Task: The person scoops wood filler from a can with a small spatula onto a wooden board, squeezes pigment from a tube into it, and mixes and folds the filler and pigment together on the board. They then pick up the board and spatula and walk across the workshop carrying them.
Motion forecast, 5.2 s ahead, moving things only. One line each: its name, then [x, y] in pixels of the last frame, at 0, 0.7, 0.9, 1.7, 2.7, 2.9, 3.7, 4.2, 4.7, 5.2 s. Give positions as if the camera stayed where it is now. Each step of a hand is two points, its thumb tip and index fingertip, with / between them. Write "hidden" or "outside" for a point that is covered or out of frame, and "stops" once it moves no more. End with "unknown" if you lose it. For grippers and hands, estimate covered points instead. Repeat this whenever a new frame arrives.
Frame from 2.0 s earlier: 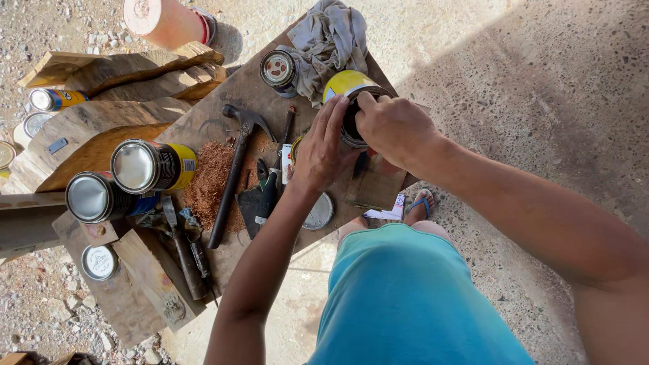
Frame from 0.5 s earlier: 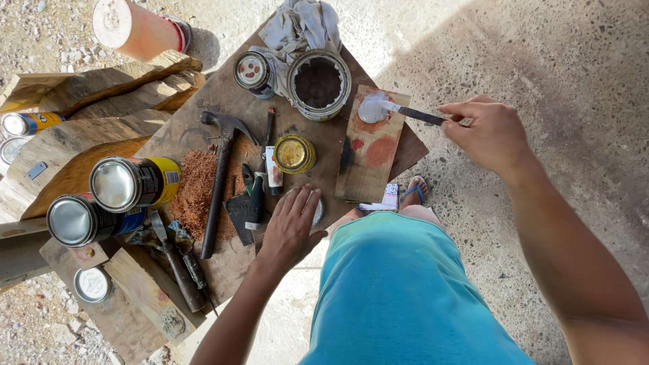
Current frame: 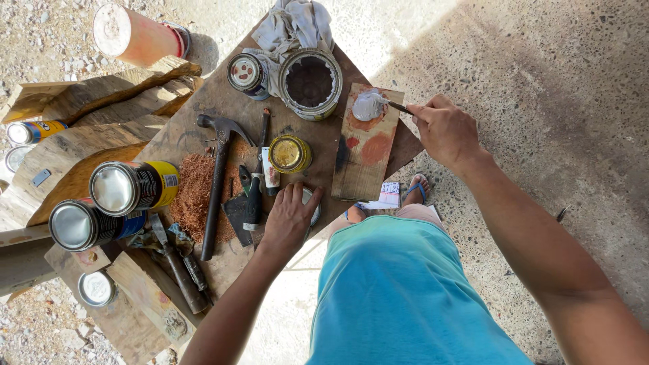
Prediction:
narrow metal spatula: [408, 111] [398, 122] [399, 125] [397, 105] [414, 107] [420, 107] [535, 56] outside outside outside
stained wooden mixing board: [367, 143] [367, 143] [367, 143] [367, 143] [367, 143] [367, 143] [433, 135] [501, 156] [507, 161] [554, 161]
large yellow filler can: [310, 86] [310, 86] [310, 86] [167, 68] [217, 90] [227, 84] stops
large spotted can lid: [308, 208] [283, 87] [301, 88] [137, 58] [196, 71] [210, 71] stops
left hand: [306, 214]/[319, 183] [309, 118]/[271, 109] [316, 117]/[289, 94] [185, 87]/[111, 28] [233, 80]/[169, 44] [240, 57]/[148, 2] [448, 185]/[384, 154] [482, 226]/[439, 181] [484, 227]/[449, 182] [528, 234]/[488, 171]
right hand: [418, 116]/[410, 108] [405, 134]/[396, 125] [401, 132]/[396, 118] [411, 122]/[402, 111] [419, 113]/[413, 101] [426, 115]/[418, 98] [519, 75]/[497, 80] outside/[627, 78] outside/[643, 55] outside

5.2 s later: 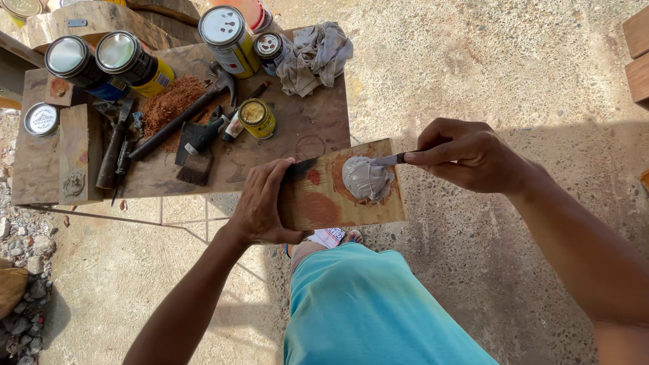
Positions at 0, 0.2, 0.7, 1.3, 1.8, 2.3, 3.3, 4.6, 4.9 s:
narrow metal spatula: [431, 156] [441, 156] [459, 168] [487, 148] [454, 170] [518, 148] [485, 139] [400, 210] [348, 221]
stained wooden mixing board: [340, 186] [343, 189] [353, 183] [349, 172] [362, 187] [351, 172] [355, 164] [291, 168] [291, 168]
left hand: [306, 232]/[289, 157] [314, 240]/[295, 163] [323, 227]/[310, 152] [321, 217]/[306, 142] [331, 226]/[324, 148] [315, 209]/[309, 137] [318, 205]/[299, 136] [240, 124]/[248, 94] [226, 128]/[239, 87]
right hand: [424, 169]/[410, 162] [440, 172]/[427, 167] [442, 181]/[432, 169] [475, 157]/[467, 132] [456, 184]/[446, 175] [495, 160]/[485, 144] [445, 156]/[427, 140] [407, 208]/[401, 189] [360, 216]/[353, 197]

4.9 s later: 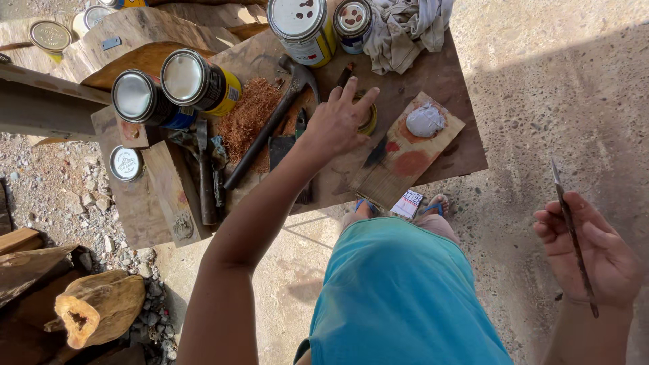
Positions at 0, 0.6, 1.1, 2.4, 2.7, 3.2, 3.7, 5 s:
narrow metal spatula: [574, 238] [490, 229] hidden [455, 170] [388, 136] [346, 123] [346, 125] [452, 158]
small blue pigment can: [353, 27] [362, 21] [297, 127] [361, 136] [355, 138] stops
small pigment can lid: [352, 17] [318, 74] [286, 126] [356, 130] [320, 146] [324, 176] [330, 172] [325, 181]
small yellow can: [365, 116] [365, 116] [362, 94] [350, 90] stops
left hand: [368, 144]/[376, 89] [353, 28]/[364, 2] [285, 159]/[272, 99] [348, 151]/[359, 123] [318, 166]/[311, 135] [318, 195]/[315, 165] [325, 191]/[324, 160] [326, 201]/[324, 170]
right hand: [595, 231]/[572, 205] [483, 221]/[500, 198] [347, 117]/[369, 64] [428, 162]/[425, 154] [369, 139]/[370, 133] [334, 134]/[335, 129] [336, 132]/[335, 128] [441, 153]/[444, 147]

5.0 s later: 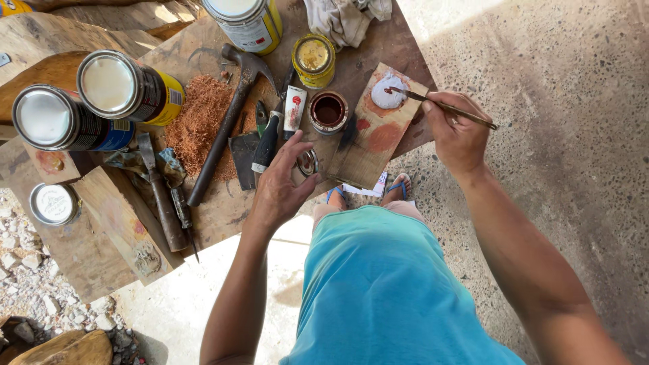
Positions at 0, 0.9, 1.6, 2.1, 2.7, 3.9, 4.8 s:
narrow metal spatula: [441, 106] [337, 101] [377, 78] [451, 94] [435, 126] [416, 139] [422, 134]
small pigment can lid: [307, 162] [315, 161] [315, 160] [321, 147] [299, 157] stops
left hand: [318, 180]/[309, 146] [322, 178]/[319, 146] [320, 178]/[317, 148] [332, 163]/[326, 123] [287, 157]/[279, 151] [375, 208]/[332, 147] [377, 212]/[335, 149]
right hand: [428, 103]/[430, 96] [326, 105]/[327, 99] [354, 82]/[354, 81] [445, 85]/[444, 83] [431, 113]/[415, 112] [421, 137]/[425, 134] [417, 143]/[418, 139]

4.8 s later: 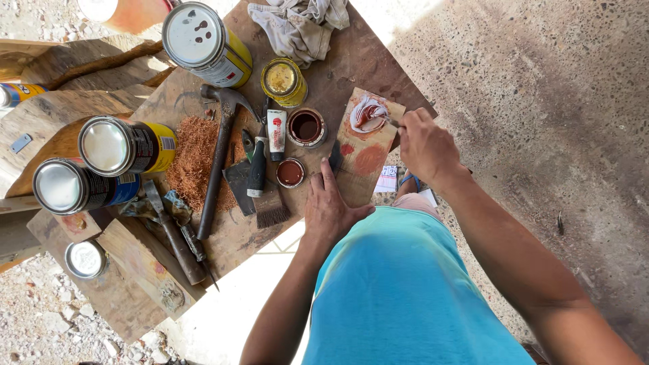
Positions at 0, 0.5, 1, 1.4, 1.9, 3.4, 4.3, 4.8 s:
narrow metal spatula: [400, 126] [428, 126] [385, 142] [398, 119] [427, 121] [425, 137] [438, 119] [463, 138]
stained wooden mixing board: [364, 148] [364, 148] [364, 148] [364, 148] [364, 148] [364, 148] [364, 148] [378, 161]
left hand: [372, 211]/[319, 158] [369, 213]/[318, 156] [371, 212]/[318, 156] [368, 214]/[318, 156] [369, 211]/[317, 156] [367, 212]/[317, 155] [369, 214]/[320, 157] [367, 191]/[354, 176]
right hand: [397, 136]/[398, 131] [405, 133]/[398, 128] [391, 139]/[394, 134] [398, 125]/[397, 121] [397, 131]/[385, 128] [393, 130]/[387, 129] [395, 124]/[390, 121] [431, 142]/[420, 137]

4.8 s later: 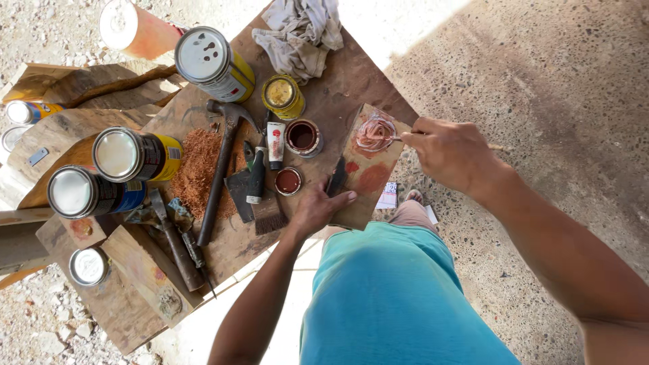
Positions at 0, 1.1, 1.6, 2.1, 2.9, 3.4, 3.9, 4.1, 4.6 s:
narrow metal spatula: [442, 142] outside outside outside outside outside outside outside outside
stained wooden mixing board: [367, 167] [604, 260] [643, 269] outside outside [642, 246] outside [648, 253] [639, 253]
left hand: [356, 194]/[345, 181] [572, 288]/[550, 257] [621, 295]/[585, 264] [633, 279]/[624, 235] [646, 273]/[626, 224] [617, 267]/[594, 239] [621, 278]/[594, 240] [621, 280]/[594, 239] [610, 279]/[586, 239]
right hand: [413, 145]/[404, 141] outside outside outside outside outside outside outside outside

